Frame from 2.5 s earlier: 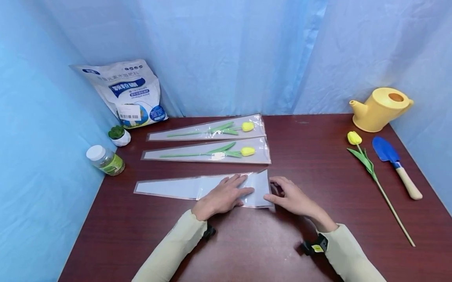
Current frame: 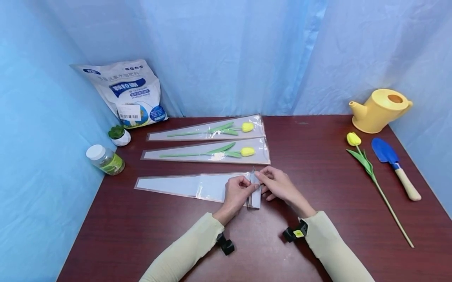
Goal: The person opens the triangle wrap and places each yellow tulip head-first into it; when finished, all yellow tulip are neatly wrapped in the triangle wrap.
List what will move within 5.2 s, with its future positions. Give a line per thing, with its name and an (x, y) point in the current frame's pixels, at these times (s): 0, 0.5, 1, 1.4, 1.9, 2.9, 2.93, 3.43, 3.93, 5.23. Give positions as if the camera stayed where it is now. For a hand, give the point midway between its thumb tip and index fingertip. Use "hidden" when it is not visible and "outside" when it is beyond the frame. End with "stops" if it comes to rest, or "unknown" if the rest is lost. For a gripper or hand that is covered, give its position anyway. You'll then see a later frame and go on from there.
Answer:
right hand: (259, 174) (262, 174) (269, 182) (270, 182) (282, 169) (365, 160) (367, 161) (379, 175) unknown

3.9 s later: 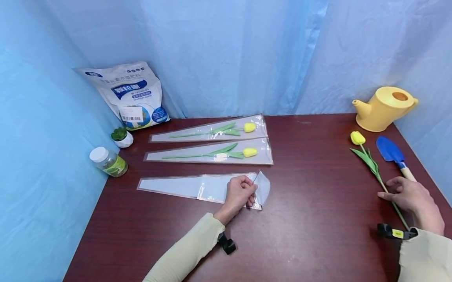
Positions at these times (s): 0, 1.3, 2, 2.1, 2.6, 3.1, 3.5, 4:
yellow tulip with green stem: hidden (383, 177) (374, 168) (372, 167) (369, 166) (365, 164) (362, 163) (357, 162)

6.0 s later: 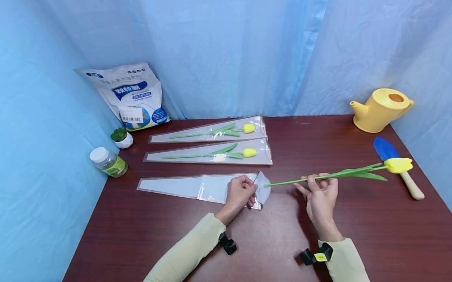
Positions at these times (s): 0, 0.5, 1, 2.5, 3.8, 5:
clear triangular flower wrap: (210, 189) (210, 188) (213, 181) (209, 180) (206, 180) (204, 181)
yellow tulip with green stem: (331, 176) (321, 176) (304, 173) (289, 169) (261, 176) (255, 176)
left hand: (259, 186) (262, 182) (266, 175) (260, 173) stops
right hand: (317, 175) (309, 175) (299, 171) (302, 164) (287, 168) (288, 169)

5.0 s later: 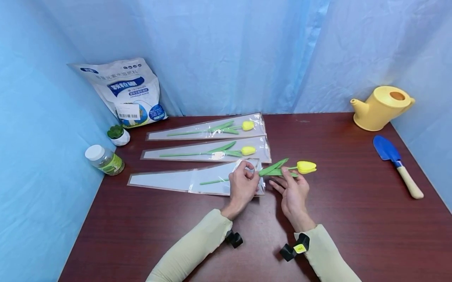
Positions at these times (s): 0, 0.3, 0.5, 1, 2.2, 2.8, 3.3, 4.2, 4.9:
clear triangular flower wrap: (202, 180) (202, 180) (202, 179) (202, 179) (203, 179) (206, 180) (210, 178) (217, 175) (220, 172)
yellow tulip with green stem: (254, 175) (248, 176) (248, 175) (242, 175) (234, 177) (232, 177) (236, 177) (244, 173) (244, 173)
left hand: (260, 171) (260, 171) (259, 170) (259, 169) (262, 170) (264, 168) (244, 165) (232, 173) (232, 168)
right hand: (287, 168) (282, 169) (284, 168) (280, 169) (274, 171) (274, 169) (277, 169) (286, 167) (287, 167)

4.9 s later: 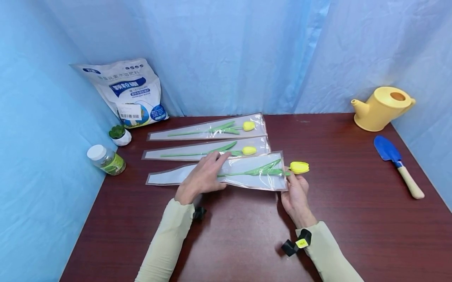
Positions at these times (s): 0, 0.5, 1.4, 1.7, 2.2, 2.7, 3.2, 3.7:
clear triangular flower wrap: (221, 172) (218, 170) (218, 170) (218, 170) (216, 169) (216, 169) (213, 170) (209, 174)
yellow tulip with green stem: (245, 173) (242, 169) (233, 170) (230, 171) (218, 173) (211, 173) (208, 174) (205, 178)
right hand: (288, 167) (295, 159) (290, 160) (289, 163) (284, 160) (278, 163) (276, 171) (274, 180)

